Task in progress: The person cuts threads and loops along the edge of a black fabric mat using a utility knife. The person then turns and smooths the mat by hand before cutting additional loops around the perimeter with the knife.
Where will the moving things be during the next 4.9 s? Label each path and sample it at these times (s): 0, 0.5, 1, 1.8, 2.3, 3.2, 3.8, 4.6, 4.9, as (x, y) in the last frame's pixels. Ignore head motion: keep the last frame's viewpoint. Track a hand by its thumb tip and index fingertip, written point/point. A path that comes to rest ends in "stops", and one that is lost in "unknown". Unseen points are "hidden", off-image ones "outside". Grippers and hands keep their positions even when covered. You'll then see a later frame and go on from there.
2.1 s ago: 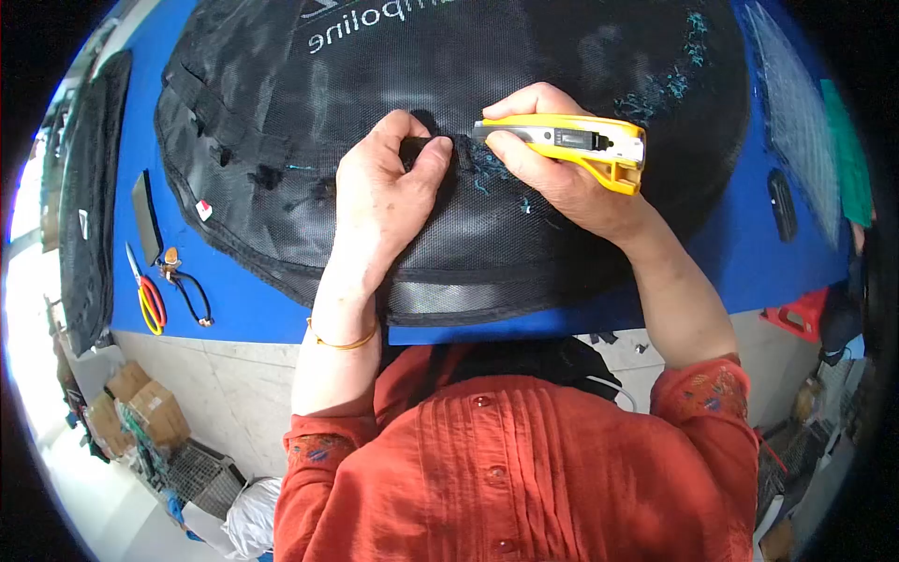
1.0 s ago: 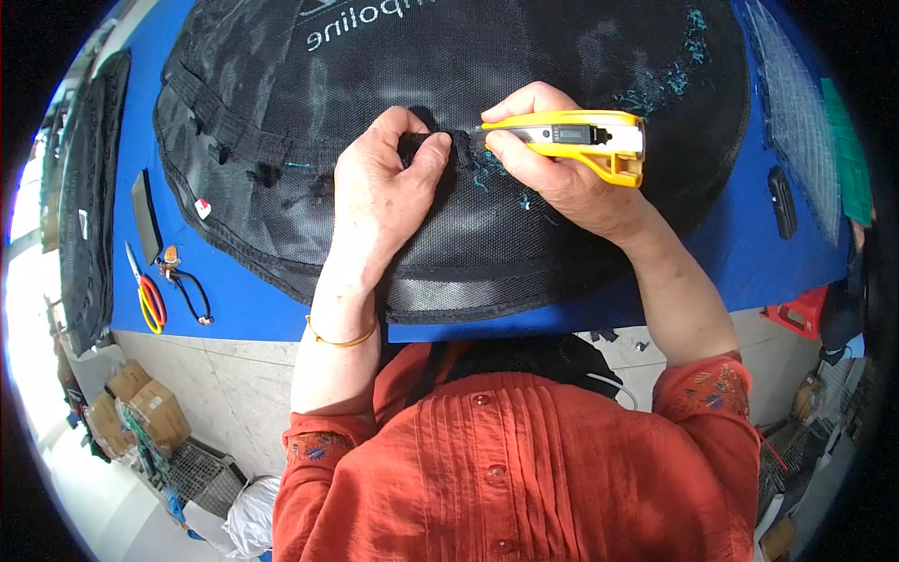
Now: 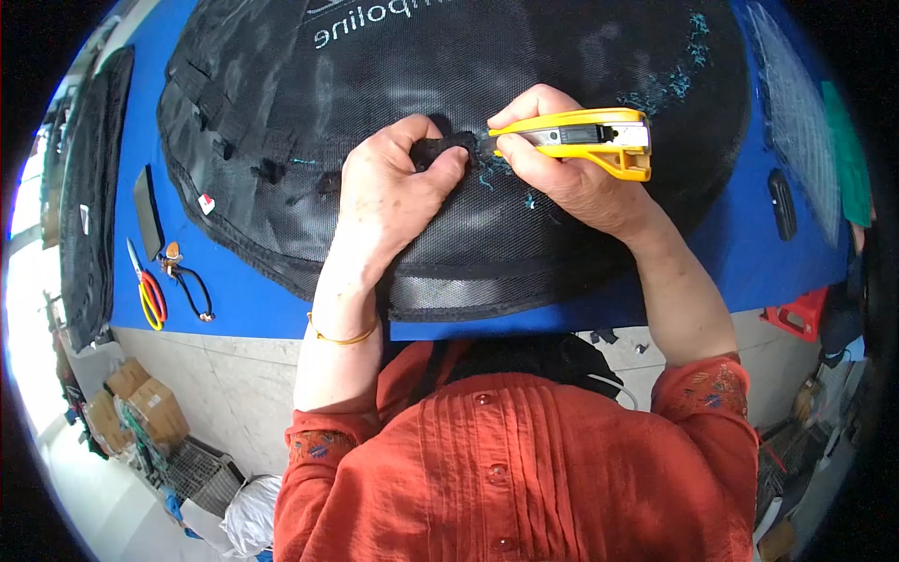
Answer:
round black trampoline mat: (452, 87) (448, 90) (448, 91) (444, 90) (383, 58) (391, 67) (439, 82) stops
left hand: (461, 153)/(444, 159) (454, 151)/(440, 156) (454, 154)/(438, 155) (447, 154)/(432, 156) (466, 165)/(441, 147) (464, 168)/(433, 149) (445, 163)/(432, 151) (447, 157)/(436, 154) (446, 155)/(433, 153)
right hand: (506, 155)/(504, 149) (508, 168)/(495, 157) (505, 160)/(495, 139) (502, 168)/(494, 150) (504, 151)/(498, 141) (504, 156)/(495, 144) (503, 166)/(494, 143) (504, 175)/(491, 151) (503, 167)/(480, 167)

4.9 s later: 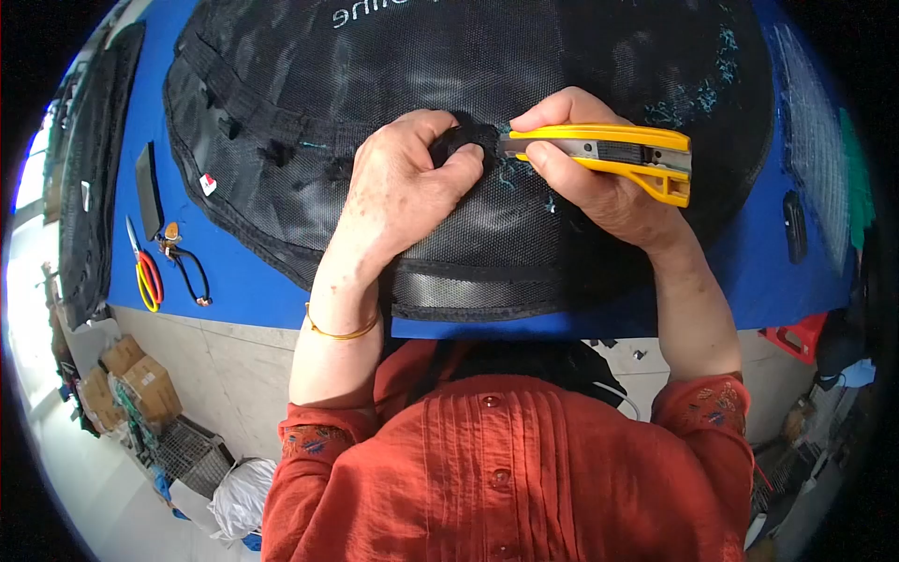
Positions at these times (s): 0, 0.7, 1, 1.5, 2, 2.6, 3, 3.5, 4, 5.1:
yellow utility knife: (604, 152) (605, 154) (607, 149) (620, 131) (607, 155) (607, 160) (613, 148) (605, 154) (608, 152) (648, 111)
left hand: (472, 148)/(458, 145) (474, 155)/(459, 147) (472, 151)/(457, 146) (482, 159)/(456, 150) (480, 160)/(462, 140) (479, 157)/(462, 141) (477, 153)/(460, 135) (477, 155)/(462, 139) (478, 154)/(464, 141) (472, 138)/(446, 121)
right hand: (535, 167)/(513, 166) (538, 163)/(532, 148) (538, 162)/(529, 139) (555, 144)/(537, 136) (538, 156)/(517, 157) (536, 180)/(523, 159) (533, 180)/(534, 171) (530, 162)/(516, 161) (533, 176)/(528, 147) (574, 86)/(577, 61)

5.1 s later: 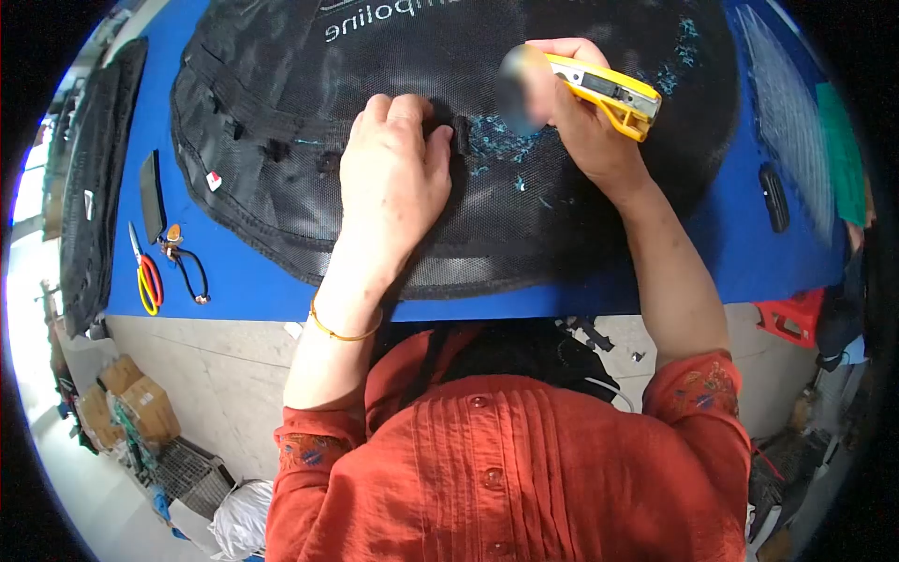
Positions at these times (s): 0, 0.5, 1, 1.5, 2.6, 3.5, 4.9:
yellow utility knife: (597, 86) (591, 83) (601, 83) (606, 71) (551, 28) stops
round black trampoline mat: (454, 74) (462, 77) (458, 76) (453, 69) (417, 65) (426, 71) (425, 74)
left hand: (446, 127)/(423, 114) (463, 99)/(423, 120) (445, 98)/(416, 127) (440, 99)/(411, 124) stops
right hand: (528, 72)/(532, 53) (527, 81)/(527, 55) (538, 72)/(538, 54) (553, 58)/(543, 49) (475, 119)/(480, 108) (481, 122)/(488, 116) (475, 154)/(485, 144)

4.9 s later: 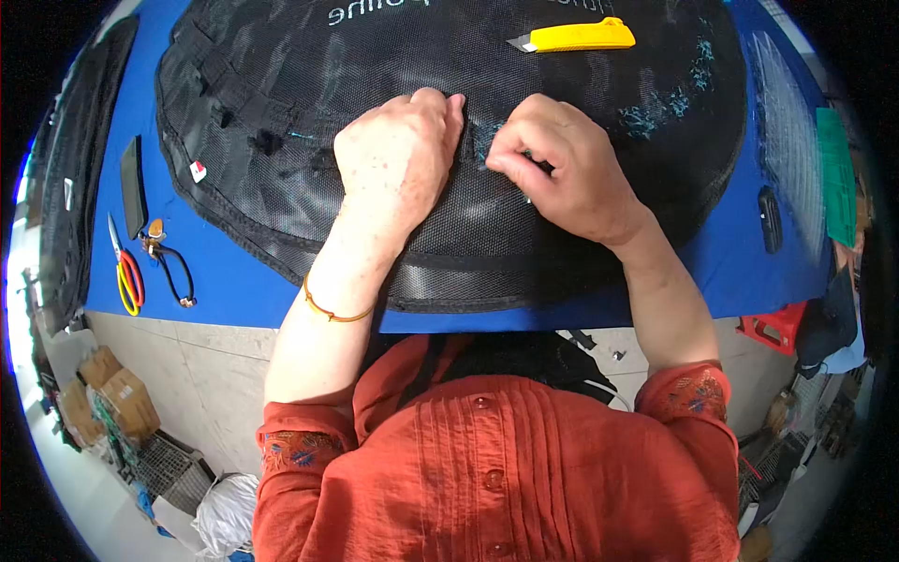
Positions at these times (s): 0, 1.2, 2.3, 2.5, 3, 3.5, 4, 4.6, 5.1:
round black trampoline mat: (449, 72) (475, 61) (477, 50) (474, 50) (472, 43) (466, 43) (472, 34) (480, 30) (486, 19)
right hand: (499, 164)/(512, 154) (497, 158)/(515, 152) (700, 241)/(697, 252) (681, 321)/(690, 323) (674, 245)/(669, 247) (624, 230)/(614, 190) unknown

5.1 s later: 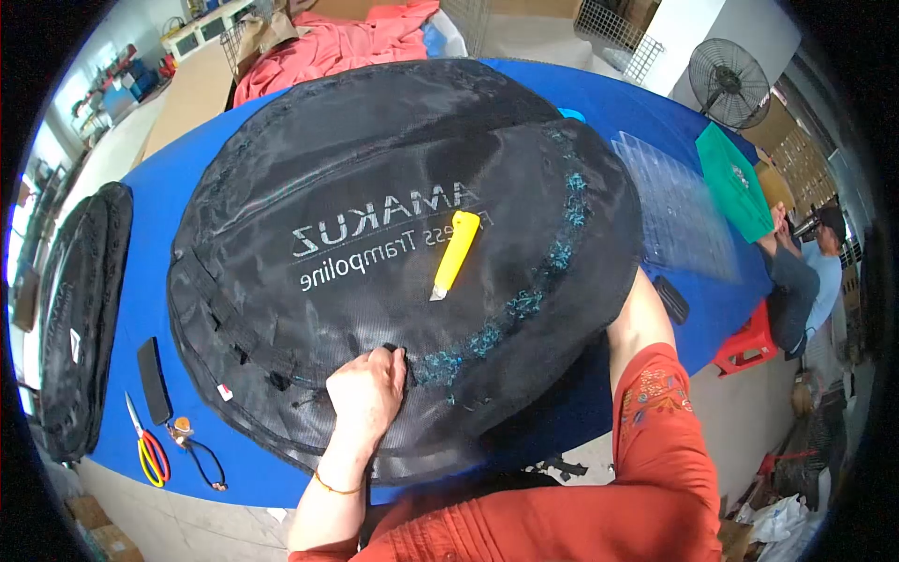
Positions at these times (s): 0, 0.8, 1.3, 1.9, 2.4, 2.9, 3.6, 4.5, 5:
round black trampoline mat: (400, 281) hidden hidden (406, 281) (428, 279) (455, 266) (491, 249) (520, 241) (499, 248)

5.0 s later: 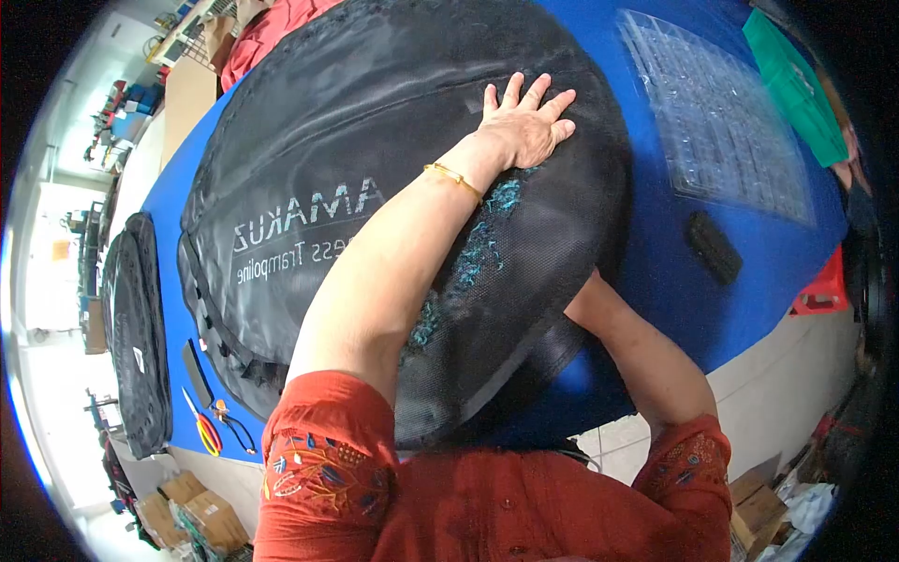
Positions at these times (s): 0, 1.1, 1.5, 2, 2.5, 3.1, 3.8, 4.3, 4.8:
right hand: (503, 273)/(498, 217) (464, 351)/(449, 301) (492, 301)/(479, 262) (505, 291)/(490, 248) (493, 317)/(480, 274) (498, 286)/(483, 249) (475, 343)/(458, 305) (489, 283)/(475, 255) (483, 300)/(467, 266)

